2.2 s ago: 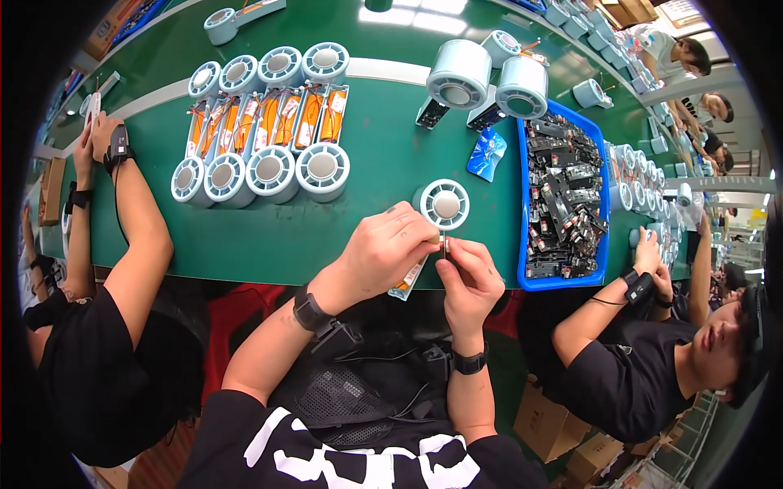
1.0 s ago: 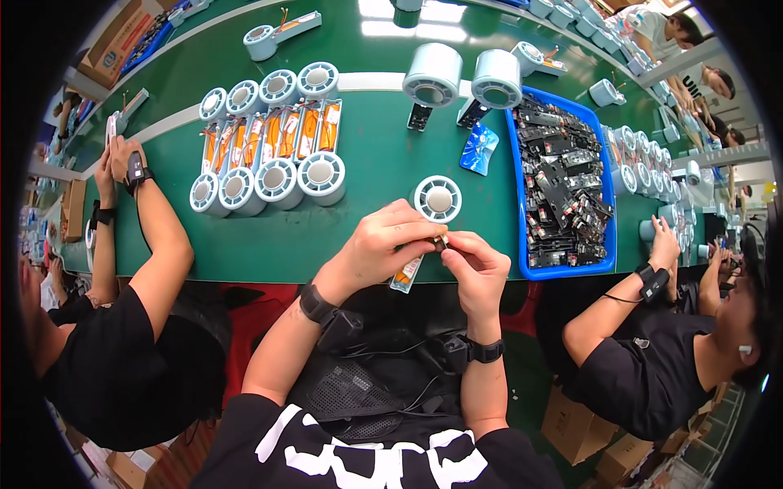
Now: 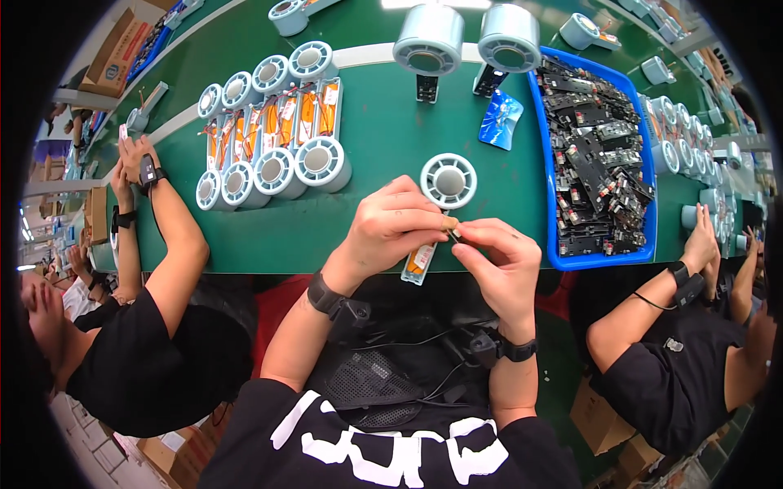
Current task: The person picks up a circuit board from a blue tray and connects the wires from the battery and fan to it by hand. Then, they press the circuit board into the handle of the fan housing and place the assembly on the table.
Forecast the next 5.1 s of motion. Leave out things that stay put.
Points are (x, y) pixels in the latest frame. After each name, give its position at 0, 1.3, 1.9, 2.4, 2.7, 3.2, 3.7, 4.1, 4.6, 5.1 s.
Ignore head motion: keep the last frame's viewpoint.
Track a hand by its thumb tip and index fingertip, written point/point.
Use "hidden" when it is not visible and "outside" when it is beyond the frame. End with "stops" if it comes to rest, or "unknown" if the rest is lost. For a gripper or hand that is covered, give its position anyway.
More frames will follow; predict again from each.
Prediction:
left hand: (440, 238)/(450, 218) (421, 195)/(414, 192) (421, 229)/(430, 206) (419, 233)/(438, 211) (420, 233)/(434, 212) (408, 246)/(424, 216) (408, 247)/(435, 213) (409, 237)/(442, 209) (420, 229)/(441, 210) (424, 233)/(442, 210)
right hand: (456, 245)/(456, 226) (441, 240)/(448, 224) (443, 240)/(449, 225) (455, 243)/(453, 230) (462, 244)/(455, 229) (459, 245)/(454, 232) (462, 251)/(456, 235) (467, 244)/(460, 229) (455, 241)/(458, 220) (455, 231)/(464, 211)

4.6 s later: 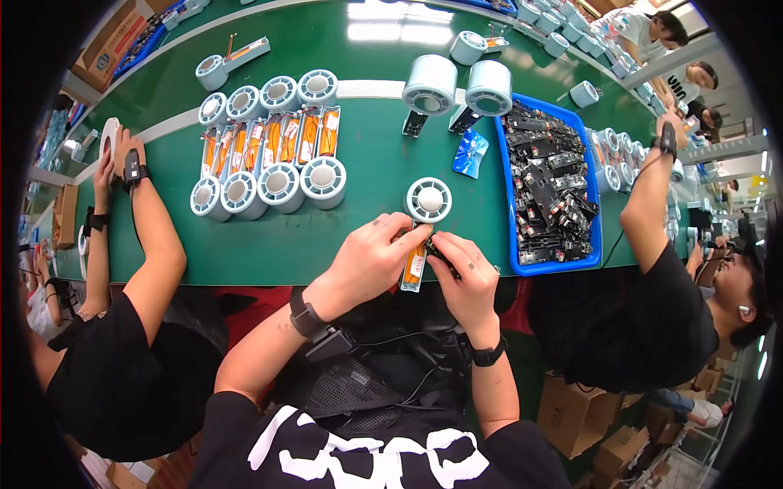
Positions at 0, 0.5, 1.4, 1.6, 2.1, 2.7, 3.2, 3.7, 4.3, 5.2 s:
light blue handheld fan housing: (422, 226) (424, 226) (415, 223) (414, 222) (416, 223) (418, 230) (440, 236) (489, 209) (546, 46) (522, 43)
black circuit board: (439, 254) (439, 243) (428, 244) (426, 240) (426, 239) (418, 258) (426, 279) (451, 245) (523, 56) hidden
light blue handheld fan housing: (226, 65) (226, 65) (226, 65) (226, 65) (226, 65) (226, 65) (226, 65) (226, 65) (226, 65) (442, 32)
left hand: (403, 245)/(423, 227) (405, 249)/(422, 228) (395, 265)/(397, 252) (395, 262)/(397, 252) (389, 259)/(394, 253) (413, 249)/(409, 223) (416, 251)/(420, 216) (414, 235)/(410, 219) (420, 227)/(399, 233) (413, 233)/(399, 236)
right hand: (433, 255)/(438, 236) (433, 247)/(441, 229) (426, 244)/(434, 227) (426, 244)/(432, 228) (420, 247)/(437, 226) (406, 258)/(433, 225) (427, 294)/(446, 267) (447, 274)/(450, 264) (508, 62)/(513, 74) (442, 62)/(440, 51)

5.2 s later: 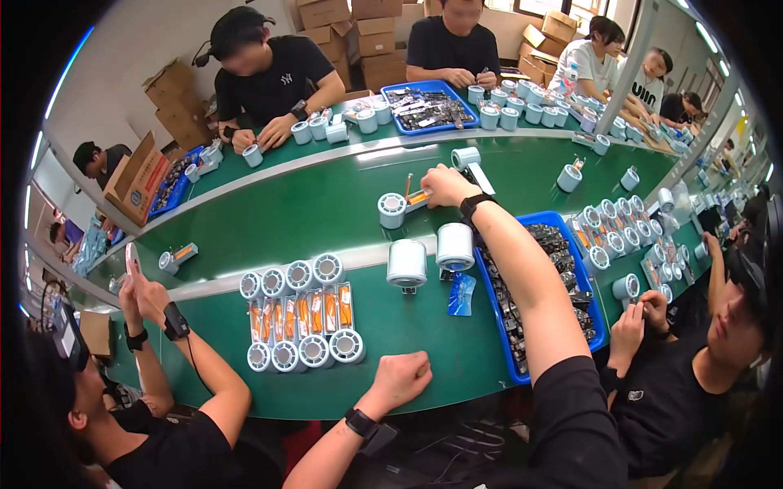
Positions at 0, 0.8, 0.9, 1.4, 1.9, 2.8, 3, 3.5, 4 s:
light blue handheld fan housing: (405, 205) (452, 340) (433, 354) (420, 359) stops
black circuit board: hidden hidden hidden (532, 299) (533, 297) (455, 379) (457, 386) (442, 417) (403, 388)
left hand: (428, 366)/(416, 371) (442, 373)/(433, 371) (431, 367)/(424, 354) (413, 359)/(411, 322) (426, 372)/(436, 362) (417, 377)/(417, 367) (411, 376)/(411, 367) (423, 414)/(428, 398) (405, 400)/(412, 375)
right hand: (428, 200)/(423, 188) (500, 366)/(513, 363) (464, 381)/(478, 383) (546, 318)/(546, 308) (551, 308)/(551, 303) (467, 392)/(466, 387) (466, 395)/(466, 389) (438, 418)/(441, 409) (447, 376)/(441, 366)

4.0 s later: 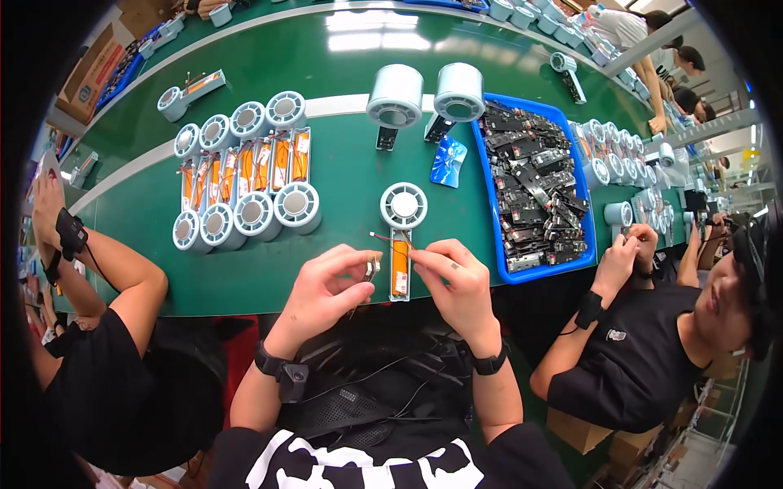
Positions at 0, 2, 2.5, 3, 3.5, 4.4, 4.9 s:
black circuit board: (368, 274) (346, 266) (366, 257) (372, 252) (375, 252) (380, 258) (394, 262)
left hand: (369, 291)/(381, 258) (358, 265)/(365, 232) (367, 255)/(376, 239) (371, 257)/(375, 244) (370, 254)/(375, 244) (372, 263)/(380, 253) (370, 265)/(380, 259)
right hand: (422, 264)/(418, 249) (390, 250)/(393, 246) (389, 251)/(395, 248) (386, 250)/(393, 250) (385, 252)/(393, 252) (388, 262)/(396, 253) (384, 265)/(389, 254)

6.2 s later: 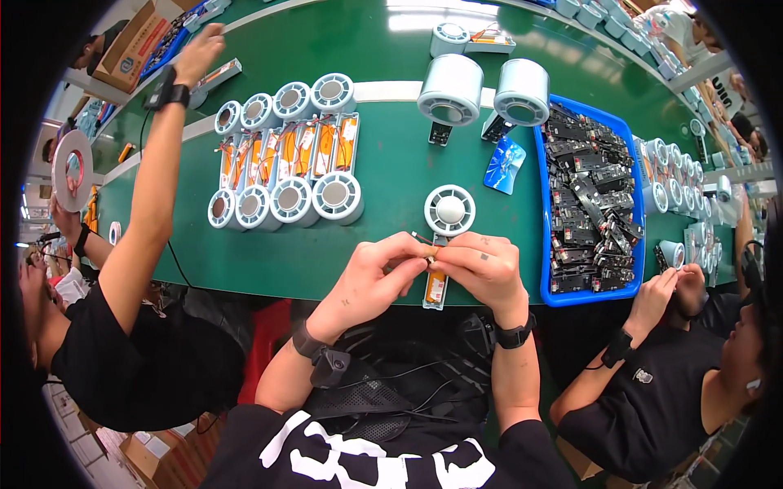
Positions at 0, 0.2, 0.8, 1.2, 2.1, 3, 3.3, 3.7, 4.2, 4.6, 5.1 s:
black circuit board: (429, 260) (430, 260) (431, 265) (429, 255) (431, 297) (468, 263) (467, 265) (465, 261) (462, 256) (474, 261) (471, 252)
left hand: (420, 261)/(432, 259) (419, 263)/(431, 259) (420, 266)/(432, 261) (427, 264)/(433, 251) (452, 258)/(459, 254) (455, 256)/(459, 250) (455, 259)/(457, 253) (454, 259)/(455, 251) (452, 253)/(450, 248) (460, 259)/(467, 246) (434, 250)/(434, 235)
right hand: (433, 265)/(441, 255) (434, 265)/(441, 255) (434, 267)/(439, 257) (433, 257)/(439, 247) (437, 306)/(435, 284) (460, 280)/(476, 247) (460, 280)/(477, 252) (463, 276)/(470, 250) (466, 274)/(471, 248) (474, 273)/(473, 247) (470, 268)/(467, 243)

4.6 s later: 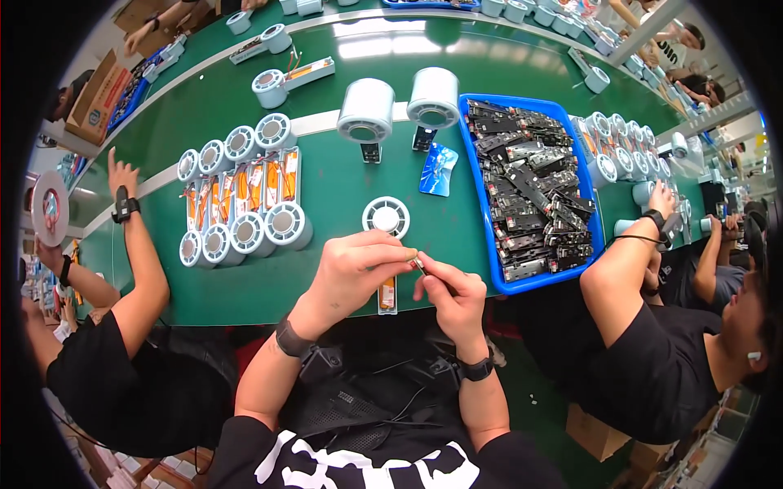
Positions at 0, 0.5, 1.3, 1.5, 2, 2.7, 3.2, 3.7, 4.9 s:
black circuit board: (420, 265) (417, 258) (428, 251) (430, 253) (424, 263) (426, 265) (423, 267) (417, 264) (396, 259)
left hand: (405, 266)/(408, 253) (382, 262)/(377, 248) (377, 252)/(372, 243) (385, 255)/(381, 246) (405, 260)/(402, 257) (405, 262)/(401, 260) (405, 264)/(399, 263) (402, 264)/(400, 257) (382, 256)/(390, 243)
right hand: (424, 277)/(417, 253) (420, 274)/(411, 251) (425, 264)/(430, 238) (419, 266)/(430, 240) (421, 276)/(426, 252) (422, 278)/(425, 253) (422, 280)/(423, 254) (419, 277)/(418, 253) (403, 267)/(400, 252)

